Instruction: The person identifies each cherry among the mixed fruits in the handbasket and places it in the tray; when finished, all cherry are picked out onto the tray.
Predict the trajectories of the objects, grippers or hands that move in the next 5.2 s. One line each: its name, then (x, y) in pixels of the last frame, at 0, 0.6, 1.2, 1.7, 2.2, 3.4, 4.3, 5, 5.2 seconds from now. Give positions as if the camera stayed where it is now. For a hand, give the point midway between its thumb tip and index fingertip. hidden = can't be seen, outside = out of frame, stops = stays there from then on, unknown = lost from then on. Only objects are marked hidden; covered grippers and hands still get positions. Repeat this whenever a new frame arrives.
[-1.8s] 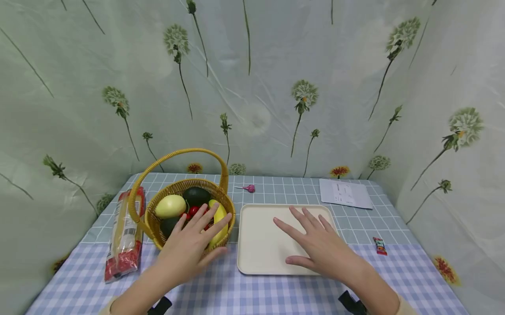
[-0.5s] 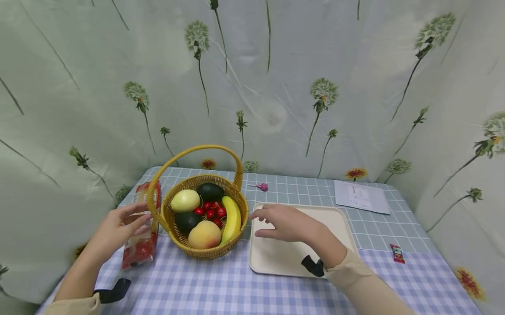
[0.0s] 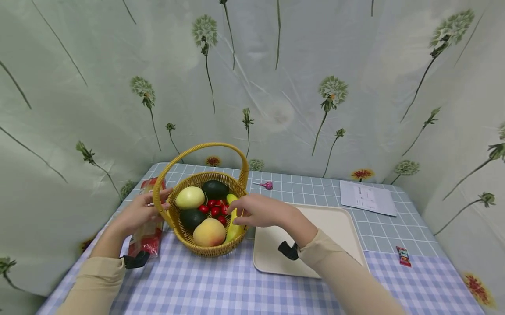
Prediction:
red cherry: (225, 210) (225, 210) hidden hidden hidden (258, 199) (268, 214) stops
right hand: (227, 222) (214, 216) (216, 218) (221, 218) (221, 218) (254, 201) (266, 217) stops

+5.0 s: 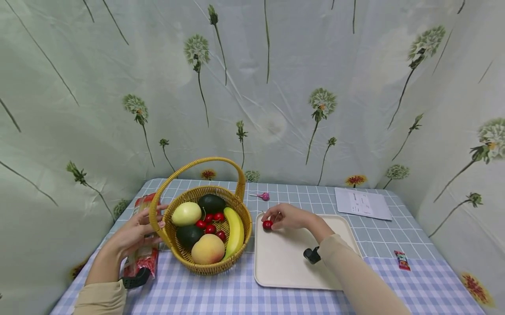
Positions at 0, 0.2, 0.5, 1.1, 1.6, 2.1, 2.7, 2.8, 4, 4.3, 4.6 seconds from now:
right hand: (265, 227) (265, 226) (264, 226) (264, 225) (246, 213) (221, 221) (213, 229) (213, 232) (210, 237) (209, 237) (209, 233)

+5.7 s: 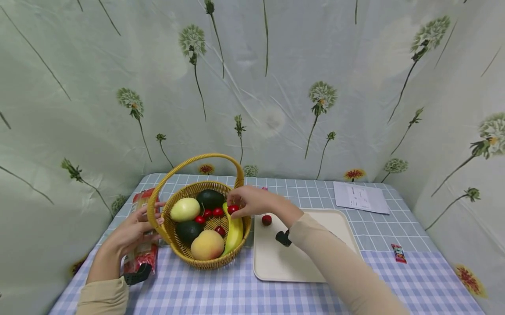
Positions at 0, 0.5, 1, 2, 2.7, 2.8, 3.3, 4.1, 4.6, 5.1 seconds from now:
red cherry: (234, 209) (262, 205) (279, 213) (280, 218) stops
right hand: (227, 215) (256, 210) (275, 217) (275, 221) (278, 220) (277, 217) (248, 213) (214, 225) (210, 229) (208, 231)

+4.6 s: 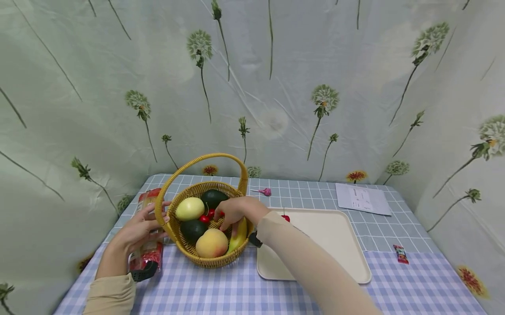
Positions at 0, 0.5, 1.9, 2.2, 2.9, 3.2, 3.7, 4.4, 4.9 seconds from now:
red cherry: hidden hidden (225, 216) (232, 215) (261, 205) (275, 205) (297, 213) (300, 221) (300, 222)
right hand: (214, 227) (212, 230) (219, 224) (225, 219) (256, 209) (271, 210) (293, 217) (297, 225) (296, 224)

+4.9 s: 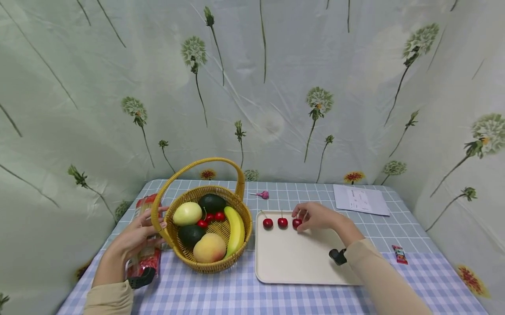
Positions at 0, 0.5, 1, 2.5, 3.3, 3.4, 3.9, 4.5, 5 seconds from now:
red cherry: (219, 216) (219, 216) (219, 216) (219, 215) (219, 222) (220, 223) (219, 226) stops
right hand: (294, 226) (281, 212) (246, 212) (211, 218) (214, 225) (216, 226) (218, 229) (216, 234) (219, 235)

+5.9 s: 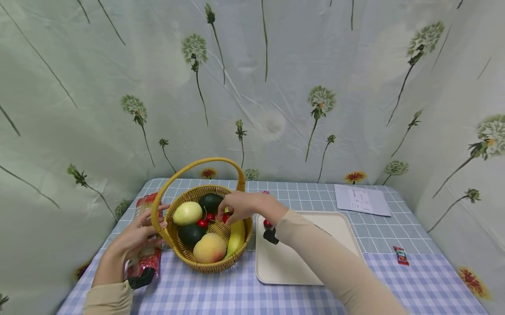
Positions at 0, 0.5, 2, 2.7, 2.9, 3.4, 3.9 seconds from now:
red cherry: (226, 218) (245, 208) (311, 217) (314, 222) stops
right hand: (220, 225) (240, 215) (306, 222) (310, 227) (310, 227) (308, 217) (288, 205)

